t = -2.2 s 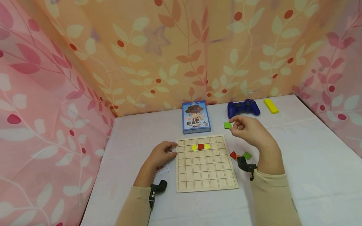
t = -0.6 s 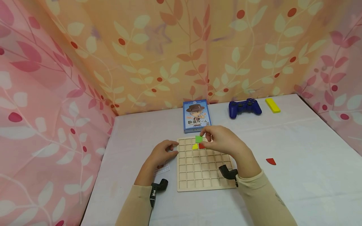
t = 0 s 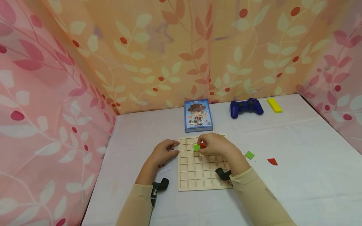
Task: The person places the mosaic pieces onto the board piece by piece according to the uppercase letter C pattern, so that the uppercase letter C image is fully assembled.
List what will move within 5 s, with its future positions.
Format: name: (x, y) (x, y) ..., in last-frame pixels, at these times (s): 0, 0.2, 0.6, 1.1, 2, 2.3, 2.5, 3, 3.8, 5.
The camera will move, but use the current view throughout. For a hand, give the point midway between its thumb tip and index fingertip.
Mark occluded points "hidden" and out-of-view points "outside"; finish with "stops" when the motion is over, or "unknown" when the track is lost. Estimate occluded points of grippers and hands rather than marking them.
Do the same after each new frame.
green square tile: (249, 155) (249, 155) (249, 155) (249, 155) (249, 155) (249, 155) (249, 155) (249, 155) (249, 155) (247, 146)
right hand: (199, 150) (198, 152) (199, 154) (199, 153) (199, 145) (207, 144) (214, 145) (230, 139) (248, 142) (248, 151)

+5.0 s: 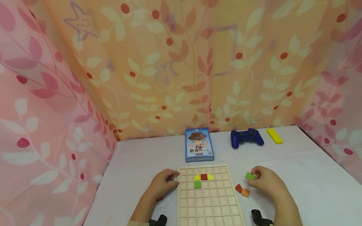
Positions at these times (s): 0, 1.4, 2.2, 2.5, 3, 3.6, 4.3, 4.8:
green square tile: (250, 176) (206, 179) (200, 195) (199, 194) (197, 190) stops
right hand: (251, 181) (206, 182) (200, 198) (200, 196) (198, 193) (198, 193) (197, 191) (207, 178)

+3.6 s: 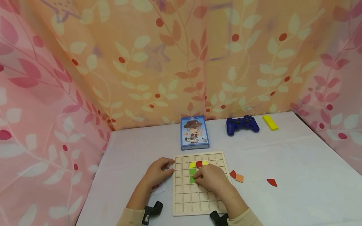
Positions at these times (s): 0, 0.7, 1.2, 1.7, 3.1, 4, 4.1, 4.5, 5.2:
red quarter-circle tile: (233, 174) (233, 174) (233, 174) (233, 174) (234, 171) (234, 168) (234, 168) (235, 164) (221, 153)
right hand: (193, 182) (191, 180) (202, 167) (221, 160) (232, 175) (233, 171) (233, 171) (235, 167) (223, 156)

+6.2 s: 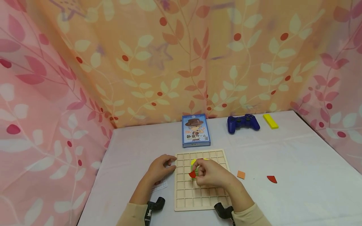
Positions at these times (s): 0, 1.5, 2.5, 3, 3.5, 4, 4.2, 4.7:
red quarter-circle tile: (192, 175) (195, 183) stops
right hand: (196, 177) (197, 186) (203, 165) (224, 154) (243, 153) (243, 176) (243, 180) (242, 177)

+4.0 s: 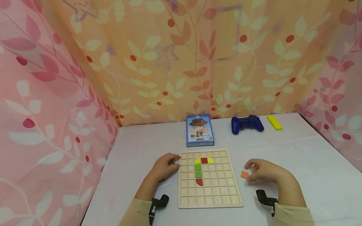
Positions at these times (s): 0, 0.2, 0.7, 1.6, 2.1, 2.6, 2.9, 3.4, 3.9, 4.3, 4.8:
orange square tile: (245, 175) (245, 175) (244, 174) (238, 154) (222, 155) (211, 163) (209, 169) (206, 181) stops
right hand: (246, 175) (247, 179) (246, 177) (238, 156) (221, 156) (209, 166) (207, 173) (208, 183) (205, 181) (210, 168) (230, 159)

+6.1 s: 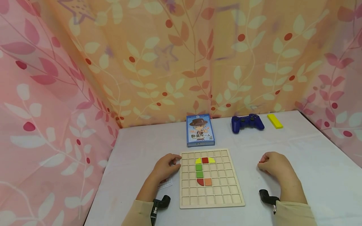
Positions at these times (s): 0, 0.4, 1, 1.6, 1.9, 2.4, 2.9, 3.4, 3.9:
red quarter-circle tile: (260, 163) (257, 162) (254, 161) (253, 155) (250, 149) (227, 157) (215, 175) (215, 181) hidden
right hand: (262, 167) (255, 162) (253, 164) (251, 158) (247, 152) (225, 161) (213, 179) (214, 186) unknown

